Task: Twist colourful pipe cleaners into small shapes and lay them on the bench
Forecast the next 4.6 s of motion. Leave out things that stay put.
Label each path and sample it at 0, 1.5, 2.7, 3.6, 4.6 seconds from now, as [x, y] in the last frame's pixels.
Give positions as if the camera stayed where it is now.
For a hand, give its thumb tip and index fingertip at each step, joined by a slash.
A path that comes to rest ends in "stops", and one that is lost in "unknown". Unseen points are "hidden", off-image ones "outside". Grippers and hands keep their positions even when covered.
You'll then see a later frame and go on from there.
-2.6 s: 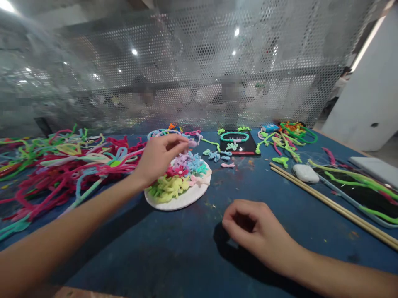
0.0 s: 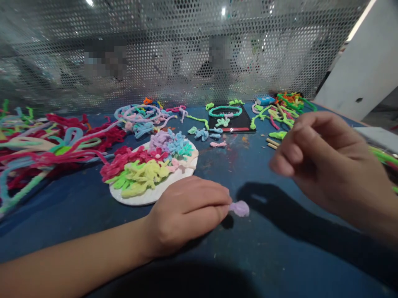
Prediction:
small lilac pipe cleaner twist: [239, 209] [245, 223] [242, 211] [240, 215] [248, 232]
left hand: [227, 214]/[232, 218] [229, 227]/[239, 227] [230, 201]/[231, 207] [233, 209]/[232, 211] [227, 225]/[238, 243]
right hand: [289, 138]/[292, 142] [273, 228]/[259, 235] [251, 214]/[244, 217] [245, 208]/[234, 205] [258, 229]/[258, 232]

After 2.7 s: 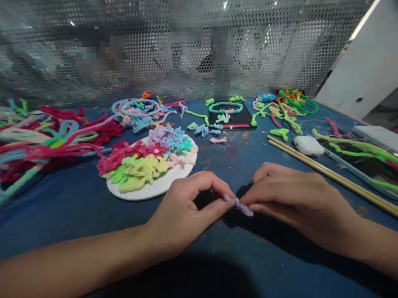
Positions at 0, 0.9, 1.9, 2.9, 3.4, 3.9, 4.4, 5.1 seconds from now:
small lilac pipe cleaner twist: [241, 206] [239, 210] [248, 228] [246, 223] [247, 225] [247, 226] [248, 228] [249, 230]
left hand: [230, 196]/[230, 203] [232, 205]/[231, 207] [226, 220]/[237, 238] [220, 216]/[233, 229] [218, 216]/[234, 230] [219, 218]/[235, 230] [227, 220]/[235, 231] [235, 230]/[239, 236]
right hand: [251, 210]/[243, 212] [244, 204]/[234, 200] [258, 224]/[258, 227] [254, 217]/[261, 227] [253, 221]/[258, 230] [257, 221]/[264, 232] [251, 223]/[258, 234] [259, 219]/[263, 230]

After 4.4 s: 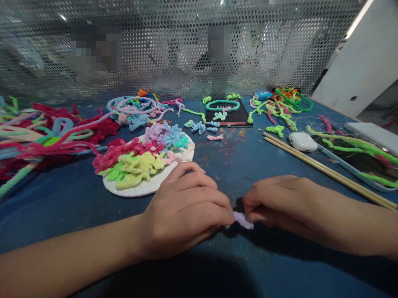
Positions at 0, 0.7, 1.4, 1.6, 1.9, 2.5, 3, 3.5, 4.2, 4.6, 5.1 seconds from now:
small lilac pipe cleaner twist: [242, 220] [243, 222] [243, 221] [242, 219] [245, 224] [244, 228] [242, 219] [237, 207] [233, 191] [233, 189] [237, 160]
left hand: [222, 214]/[229, 224] [229, 222]/[233, 228] [229, 213]/[239, 224] [229, 207]/[235, 219] [233, 223]/[235, 231] [237, 231]/[235, 233] [228, 210]/[234, 222] [225, 201]/[225, 203] [226, 197]/[232, 196] [215, 197]/[227, 203] [226, 189]/[226, 188]
right hand: [244, 215]/[252, 226] [252, 211]/[256, 222] [249, 223]/[251, 233] [246, 215]/[252, 226] [249, 211]/[255, 222] [248, 220]/[251, 233] [245, 221]/[247, 227] [236, 207]/[241, 217] [233, 205]/[236, 208] [238, 194]/[241, 203] [247, 164]/[247, 168]

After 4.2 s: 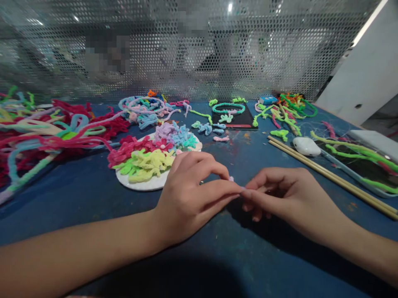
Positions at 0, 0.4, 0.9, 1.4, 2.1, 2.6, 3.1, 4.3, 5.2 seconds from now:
small lilac pipe cleaner twist: [239, 187] [240, 186] [244, 159] [243, 159] [240, 160] [239, 159] [240, 154] [248, 154] [248, 154]
small light pink pipe cleaner twist: [221, 139] [221, 139] [221, 139] [221, 139] [221, 139] [221, 139] [246, 145] [236, 147] [236, 147]
left hand: [233, 192]/[240, 191] [224, 191]/[236, 196] [234, 185]/[233, 185] [221, 179]/[224, 197] outside [242, 216]/[244, 229] [269, 286]/[252, 258] [205, 154]/[222, 176] [237, 204]/[234, 219]
right hand: [240, 200]/[243, 203] [245, 190]/[247, 199] [254, 163]/[254, 167] [252, 162]/[253, 170] [250, 163]/[250, 168] [250, 162]/[250, 169] [248, 154]/[248, 159] outside [363, 113]/[360, 147]

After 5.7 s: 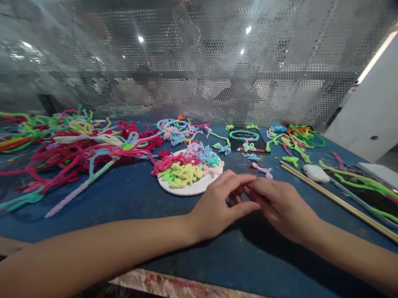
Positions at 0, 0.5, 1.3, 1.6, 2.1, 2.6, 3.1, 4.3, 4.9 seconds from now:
left hand: [261, 206]/[256, 178] [253, 204]/[254, 198] [245, 195]/[250, 193] [213, 156]/[217, 160] [200, 159]/[202, 160] [192, 157]/[197, 159] [202, 160]/[203, 161] [210, 164]/[215, 164] [217, 175]/[216, 173]
right hand: [252, 190]/[250, 202] [243, 202]/[248, 217] [245, 194]/[246, 201] [245, 188]/[248, 198] [243, 193]/[245, 201] stops

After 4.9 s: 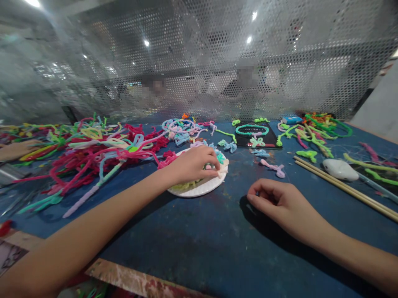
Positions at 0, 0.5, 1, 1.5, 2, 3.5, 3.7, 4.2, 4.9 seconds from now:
small pale peach pipe cleaner twist: hidden hidden [239, 168] [242, 183] [247, 188] [251, 204] [252, 206] [256, 211] [262, 223]
left hand: [220, 174]/[219, 172] [217, 152]/[216, 156] [242, 172]/[239, 171] [249, 187]/[243, 174] [254, 196]/[242, 193] [246, 214]/[266, 215] [242, 215]/[269, 217] [244, 217]/[264, 211] [254, 224]/[260, 235]
right hand: [249, 198]/[250, 205] [249, 199]/[250, 206] [249, 202]/[249, 209] [261, 189]/[262, 195] [260, 197]/[263, 206] [251, 202]/[254, 208] [250, 204]/[254, 214] [268, 196]/[269, 202] [264, 195]/[263, 214]

